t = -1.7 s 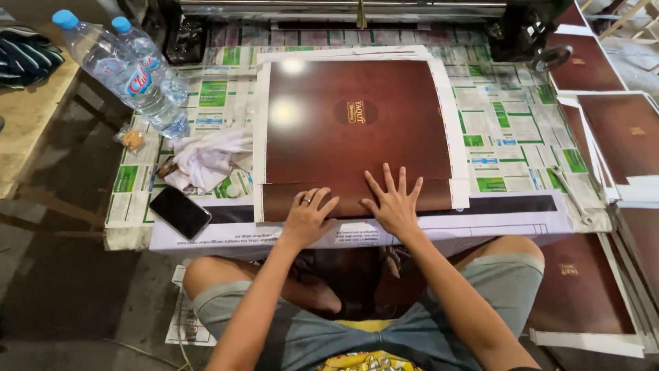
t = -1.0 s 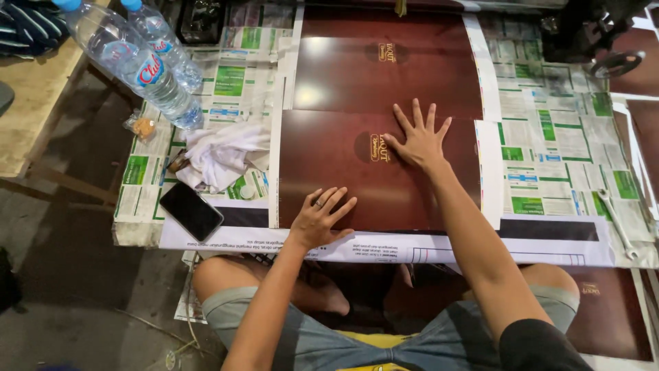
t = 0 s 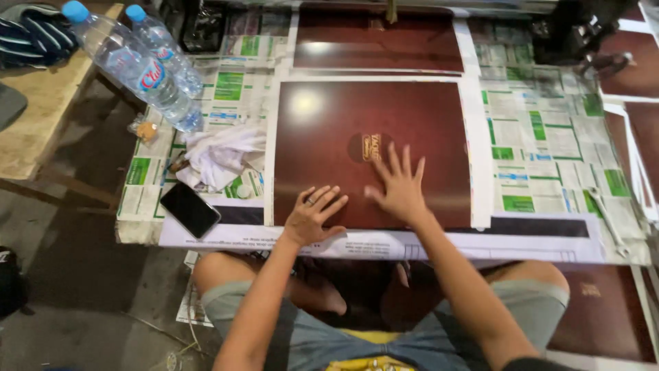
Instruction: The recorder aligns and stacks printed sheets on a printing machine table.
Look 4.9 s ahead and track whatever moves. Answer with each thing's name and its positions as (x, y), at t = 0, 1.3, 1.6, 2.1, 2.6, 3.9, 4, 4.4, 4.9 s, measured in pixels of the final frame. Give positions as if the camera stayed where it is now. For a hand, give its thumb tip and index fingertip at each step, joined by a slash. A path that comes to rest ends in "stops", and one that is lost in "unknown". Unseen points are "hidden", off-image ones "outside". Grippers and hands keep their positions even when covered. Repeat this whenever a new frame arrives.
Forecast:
maroon printed sheet: (373, 151) (373, 87) (374, 69) (369, 48) (373, 37) hidden hidden hidden hidden
maroon printed sheet: hidden (372, 179) (372, 179) (372, 179) (372, 179) (373, 76) (373, 70) (370, 52) (367, 32)
left hand: (345, 229)/(345, 198) (324, 227)/(335, 210) (326, 227)/(334, 209) (324, 226)/(331, 206) (321, 228)/(329, 208) (315, 227)/(323, 209) (316, 227)/(324, 208) (318, 227)/(321, 205) (317, 226)/(319, 205)
right hand: (366, 190)/(377, 152) (373, 164)/(384, 130) (374, 143)/(386, 110) (369, 116)/(380, 84) (360, 206)/(370, 167) (367, 147)/(383, 115) (368, 139)/(384, 108) (367, 119)/(382, 89) (359, 125)/(376, 92)

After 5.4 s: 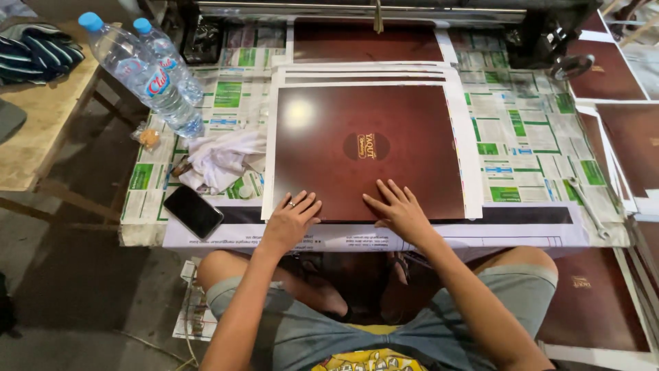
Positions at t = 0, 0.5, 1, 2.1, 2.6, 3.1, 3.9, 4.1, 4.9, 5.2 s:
maroon printed sheet: (368, 149) (365, 127) (351, 81) (366, 38) (366, 38) (366, 38) hidden hidden hidden hidden
maroon printed sheet: hidden (352, 191) (352, 191) (352, 191) (382, 140) (370, 105) (369, 60) (367, 55) (374, 46) (374, 46)
maroon printed sheet: hidden hidden hidden hidden (366, 202) (366, 202) (366, 202) (366, 202) (373, 150) (373, 142)
left hand: (318, 221)/(320, 201) (311, 228)/(314, 208) (306, 224)/(310, 205) (306, 225)/(306, 205) (311, 220)/(309, 209) (312, 227)/(314, 209) (315, 223)/(311, 203) (313, 223)/(310, 203) (314, 219)/(312, 205) (318, 229)/(316, 213)
right hand: (377, 223)/(366, 193) (377, 206)/(379, 181) (367, 149)/(376, 120) (350, 173)/(360, 136) (390, 199)/(379, 182) (365, 189)/(375, 158) (368, 131)/(379, 102) (366, 122)/(378, 94) (379, 220)/(369, 193) (384, 213)/(378, 191)

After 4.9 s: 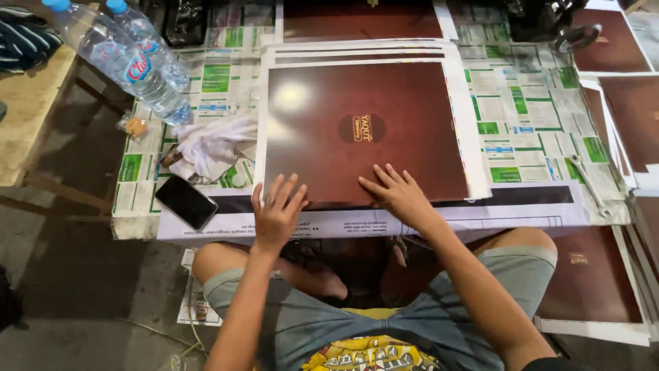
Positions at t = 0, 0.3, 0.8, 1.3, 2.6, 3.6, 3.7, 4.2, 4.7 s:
maroon printed sheet: (362, 131) (362, 122) (357, 72) (357, 41) (358, 17) stops
maroon printed sheet: hidden (358, 151) (358, 151) (358, 151) (364, 133) (354, 48) (353, 41) (350, 25) (356, 17)
right hand: (374, 202)/(363, 176) (379, 194)/(371, 173) (357, 154)/(367, 121) (359, 117)/(369, 85) (372, 199)/(362, 175) (351, 125)/(361, 91) (350, 118)/(360, 85) (348, 95)/(357, 63) (357, 206)/(360, 166)

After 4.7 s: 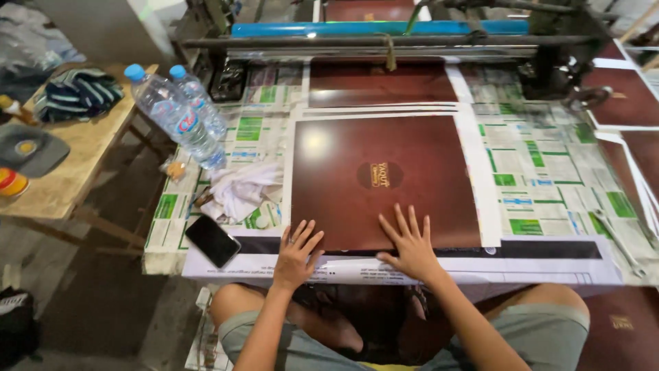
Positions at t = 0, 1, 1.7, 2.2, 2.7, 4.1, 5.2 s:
maroon printed sheet: (380, 178) (390, 155) (376, 97) (376, 88) (384, 13) stops
maroon printed sheet: hidden (381, 181) (381, 181) (381, 181) (381, 181) (383, 106) (372, 6)
right hand: (376, 252)/(380, 213) (386, 236)/(395, 205) (384, 162)/(390, 134) (385, 147)/(392, 122) (384, 252)/(385, 218) (383, 169)/(391, 144) (385, 243)/(383, 214)

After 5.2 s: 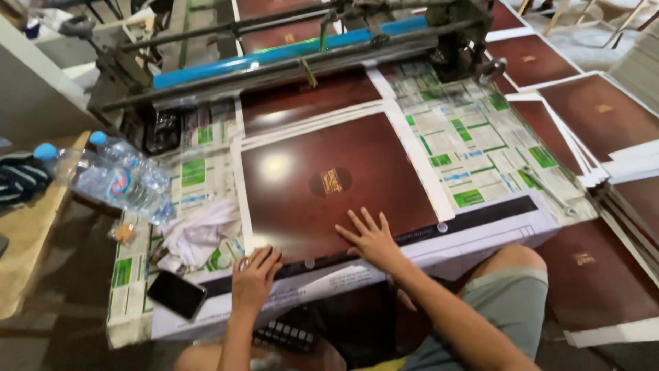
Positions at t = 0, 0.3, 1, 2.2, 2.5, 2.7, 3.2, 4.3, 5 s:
maroon printed sheet: (332, 184) (337, 181) (310, 134) (304, 103) (307, 99) stops
maroon printed sheet: hidden (325, 179) (325, 179) (325, 179) (325, 179) (325, 179) (333, 175) (305, 116) (288, 37)
left hand: (279, 265)/(277, 250) (290, 282)/(285, 268) (291, 266)/(283, 250) (287, 265)/(283, 245) (280, 263)/(277, 244) (280, 260)/(277, 242) (290, 264)/(279, 246) (283, 264)/(274, 246) (280, 264)/(273, 247)
right hand: (347, 253)/(338, 225) (353, 234)/(342, 217) (331, 207)/(331, 177) (314, 164)/(317, 136) (325, 227)/(328, 192) (347, 245)/(338, 214) (356, 230)/(347, 213) (331, 172)/(332, 143) (322, 217)/(324, 180)

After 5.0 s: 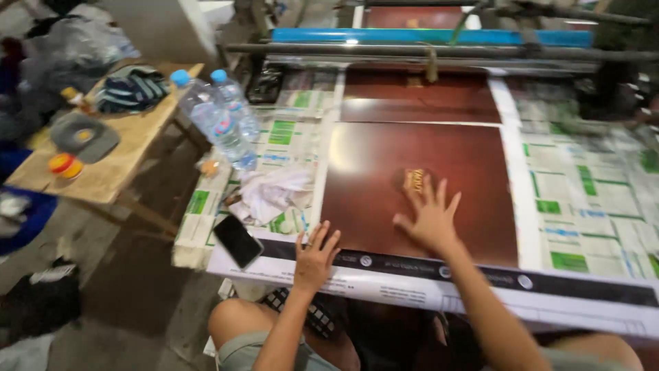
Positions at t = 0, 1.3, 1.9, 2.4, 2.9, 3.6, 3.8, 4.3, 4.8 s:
maroon printed sheet: (414, 187) (426, 146) (421, 112) (416, 14) stops
maroon printed sheet: hidden (421, 222) (421, 222) (421, 222) (438, 199) (426, 170) (426, 147) (424, 112) (422, 96)
left hand: (339, 249)/(338, 231) (341, 244)/(332, 221) (347, 256)/(341, 232) (347, 255)/(342, 232) (350, 252)/(347, 233) (322, 247)/(328, 224) (349, 252)/(340, 223) (361, 258)/(350, 223) (362, 259)/(350, 225)
right hand: (395, 218)/(409, 181) (421, 216)/(435, 187) (415, 167)/(429, 139) (410, 173)/(429, 146) (431, 265)/(428, 236) (418, 252)/(434, 220) (418, 224)/(433, 193) (418, 185)/(432, 156) (417, 162)/(430, 136)

